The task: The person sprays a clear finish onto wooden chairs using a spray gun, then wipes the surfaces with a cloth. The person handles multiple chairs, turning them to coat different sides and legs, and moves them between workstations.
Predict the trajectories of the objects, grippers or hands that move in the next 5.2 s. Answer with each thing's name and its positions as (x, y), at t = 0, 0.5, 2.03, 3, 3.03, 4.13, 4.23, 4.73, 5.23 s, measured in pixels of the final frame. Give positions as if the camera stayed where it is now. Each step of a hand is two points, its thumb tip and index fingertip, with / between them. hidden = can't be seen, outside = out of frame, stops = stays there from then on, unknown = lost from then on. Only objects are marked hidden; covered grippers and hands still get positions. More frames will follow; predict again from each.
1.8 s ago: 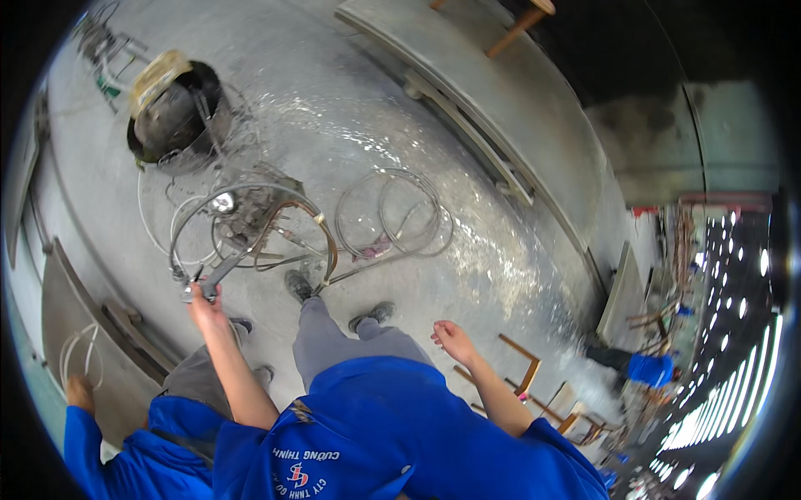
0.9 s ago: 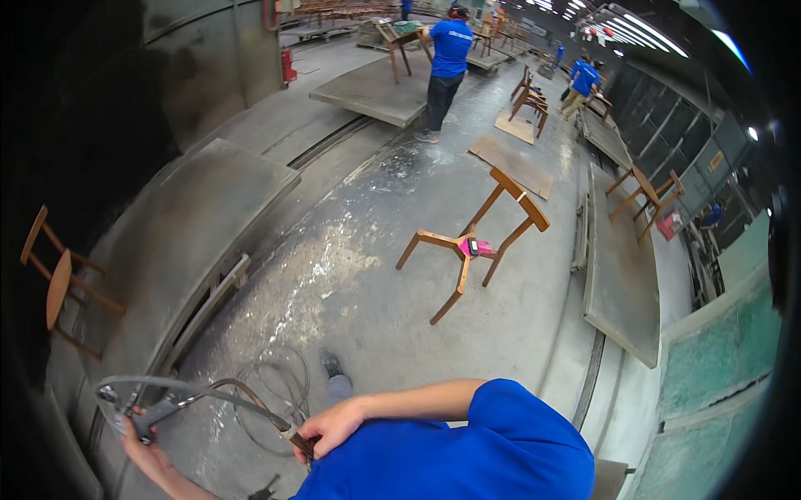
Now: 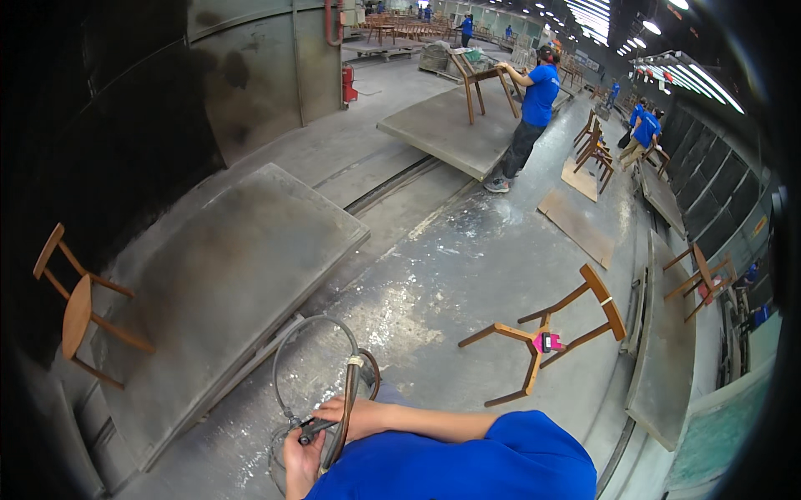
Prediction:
metal spray gun with hose: (307, 431) (252, 389) (131, 300) (119, 272) (122, 267) (127, 288) (125, 290) (136, 275) (153, 279)
wooden chair with light seat: (78, 315) (78, 315) (96, 322) (124, 329) (125, 328) (145, 254) (144, 256) (131, 293) (121, 272)
left hand: (298, 429)/(305, 425) (234, 379)/(252, 376) (111, 332)/(118, 330) (96, 362)/(107, 367) (97, 363)/(109, 369) (84, 264)/(84, 261) (83, 271)/(82, 271) (80, 338)/(81, 341) (58, 287)/(57, 289)
right hand: (337, 439)/(316, 413) (262, 389)/(242, 378) (128, 295)/(137, 313) (117, 267)/(126, 283) (120, 264)/(129, 279) (122, 290)/(128, 297) (120, 294)/(125, 303) (128, 275)/(136, 274) (145, 279)/(161, 284)

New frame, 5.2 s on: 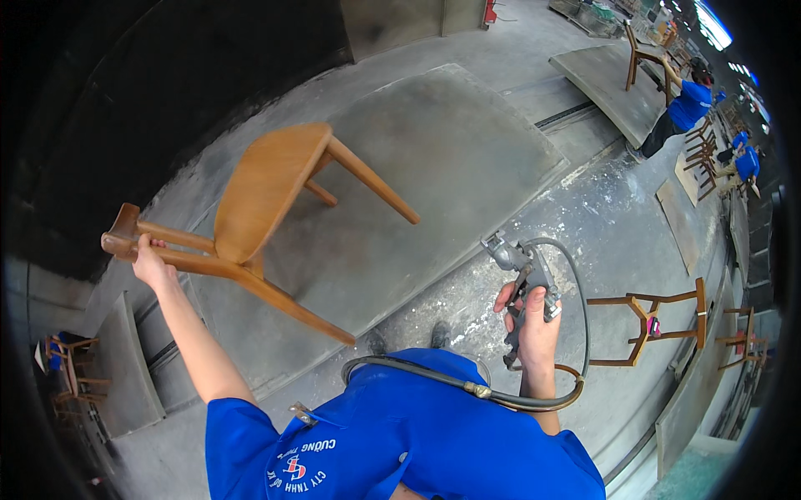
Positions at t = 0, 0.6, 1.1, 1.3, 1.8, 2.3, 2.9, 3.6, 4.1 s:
metal spray gun with hose: (526, 275) (547, 287) (585, 297) (584, 299) (559, 291) (555, 283) (579, 290) (600, 282) (618, 280)
wooden chair with light seat: (265, 194) (237, 203) (234, 198) (233, 197) (218, 200) (214, 206) (207, 209) (221, 202) (299, 153)
left hand: (148, 235)/(146, 237) (133, 260)/(135, 262) (130, 270)/(132, 271) (131, 270)/(134, 270) (136, 271)/(137, 273) (138, 273)/(139, 278) (137, 276)/(137, 287) (161, 253)/(151, 262) (261, 167)/(239, 168)
right hand: (540, 285)/(516, 276) (593, 306)/(522, 307) (604, 294)/(570, 312) (610, 293)/(576, 307) (618, 299)/(559, 304) (582, 273)/(553, 305) (593, 283)/(574, 307) (644, 276)/(600, 299) (652, 276)/(611, 289)

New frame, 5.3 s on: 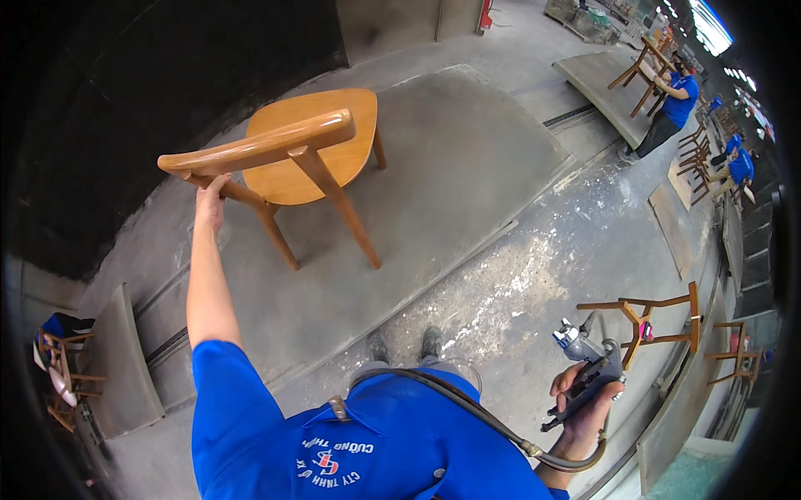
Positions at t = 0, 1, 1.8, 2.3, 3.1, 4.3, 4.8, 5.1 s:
metal spray gun with hose: (592, 369) (577, 268) (486, 353) (286, 442) (326, 482) (464, 469) (527, 441) (503, 397)
wooden chair with light seat: (307, 152) (231, 194) (232, 187) (226, 188) (232, 186) (264, 170) (252, 179) (254, 175)
left hand: (227, 174)/(220, 167) (172, 201)/(169, 210) (216, 203)/(205, 200) (229, 198)/(215, 193) (200, 202)/(225, 186) (208, 199)/(231, 182) (333, 273)/(324, 273) (354, 297)/(347, 295)
right hand: (626, 387)/(572, 373) (621, 299)/(558, 292) (525, 398)/(474, 370) (300, 498)/(295, 432) outside/(349, 455) (466, 483)/(456, 467) (542, 497)/(494, 435) (533, 429)/(506, 368)

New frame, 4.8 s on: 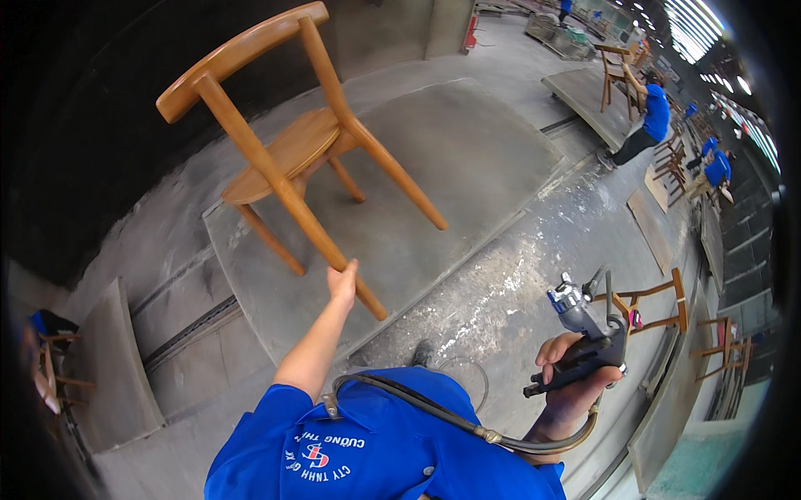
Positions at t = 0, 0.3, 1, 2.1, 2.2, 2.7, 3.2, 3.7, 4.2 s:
metal spray gun with hose: (591, 337) (554, 319) (510, 269) (525, 307) (530, 309) (537, 326) (538, 361) (565, 434) (620, 487)
wooden chair with light seat: (288, 156) (289, 154) (298, 150) (380, 184) (379, 180) (385, 147) stops
left hand: (354, 258)/(342, 260) (371, 285)/(364, 284) (370, 282)/(363, 281) (405, 275)/(394, 278) (409, 278)/(397, 280) (371, 286)/(366, 285) (397, 365)/(400, 381) (442, 394)/(441, 404) (443, 419)/(446, 426)
right hand: (621, 379)/(557, 349) (590, 333)/(548, 299) (523, 270)/(503, 284) (536, 298)/(519, 314) (539, 301)/(521, 318) (547, 321)/(527, 337) (553, 359)/(526, 371) (592, 447)/(547, 435) outside/(631, 459)

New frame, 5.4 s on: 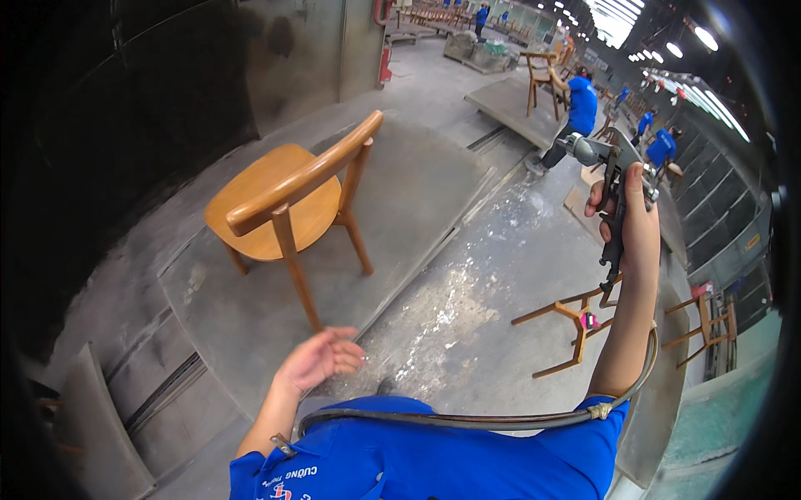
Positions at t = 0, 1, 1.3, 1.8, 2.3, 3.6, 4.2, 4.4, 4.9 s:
metal spray gun with hose: (618, 175) (453, 352) (459, 324) (480, 276) (404, 115) (535, 228) (488, 227) (486, 216) (456, 249)
wooden chair with light seat: (275, 203) (280, 203) (281, 206) (214, 276) (238, 267) (247, 244) (235, 216) (232, 209) (238, 195)
left hand: (330, 335)/(353, 338) (222, 237)/(233, 241) (230, 230)/(239, 231) (182, 333)/(191, 327) (302, 297)/(303, 293) (271, 297)/(269, 264) (242, 252)/(247, 228) (244, 233)/(237, 222) (234, 214)/(226, 206)
right hand: (639, 160)/(605, 178) (458, 348)/(444, 357) (465, 318)/(450, 325) (489, 269)/(474, 283) (414, 118)/(410, 133) (556, 255)/(526, 244) (499, 242)/(484, 252) (492, 234)/(477, 233) (453, 250)/(450, 260)

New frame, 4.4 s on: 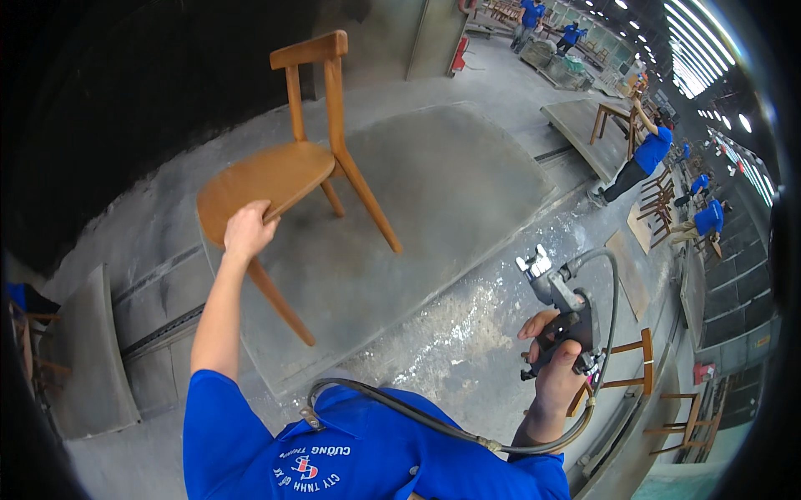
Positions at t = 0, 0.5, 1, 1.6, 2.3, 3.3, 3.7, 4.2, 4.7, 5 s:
metal spray gun with hose: (566, 315) (507, 305) (536, 286) (550, 220) (552, 173) (546, 147) (504, 141) (508, 185) (540, 201) (554, 198)
wooden chair with light seat: (265, 187) (275, 171) (280, 165) (262, 167) (278, 172) (293, 170) (296, 174) (317, 136) (316, 155) (331, 144)
left hand: (274, 219)/(268, 204) (266, 193)/(259, 181) (260, 186)/(257, 172) (247, 191)/(238, 178) (270, 208)/(259, 190) (286, 212)/(276, 193) (290, 216)/(278, 197) (295, 185)/(280, 174) (283, 187)/(271, 180) (302, 169)/(291, 164)
right hand: (569, 350)/(546, 323) (504, 307)/(496, 314) (540, 282)/(527, 298) (561, 211)/(545, 230) (576, 169)/(542, 170) (568, 146)/(539, 155) (510, 136)/(499, 150) (509, 176)/(499, 191) (540, 212)/(532, 219) (573, 204)/(547, 215)

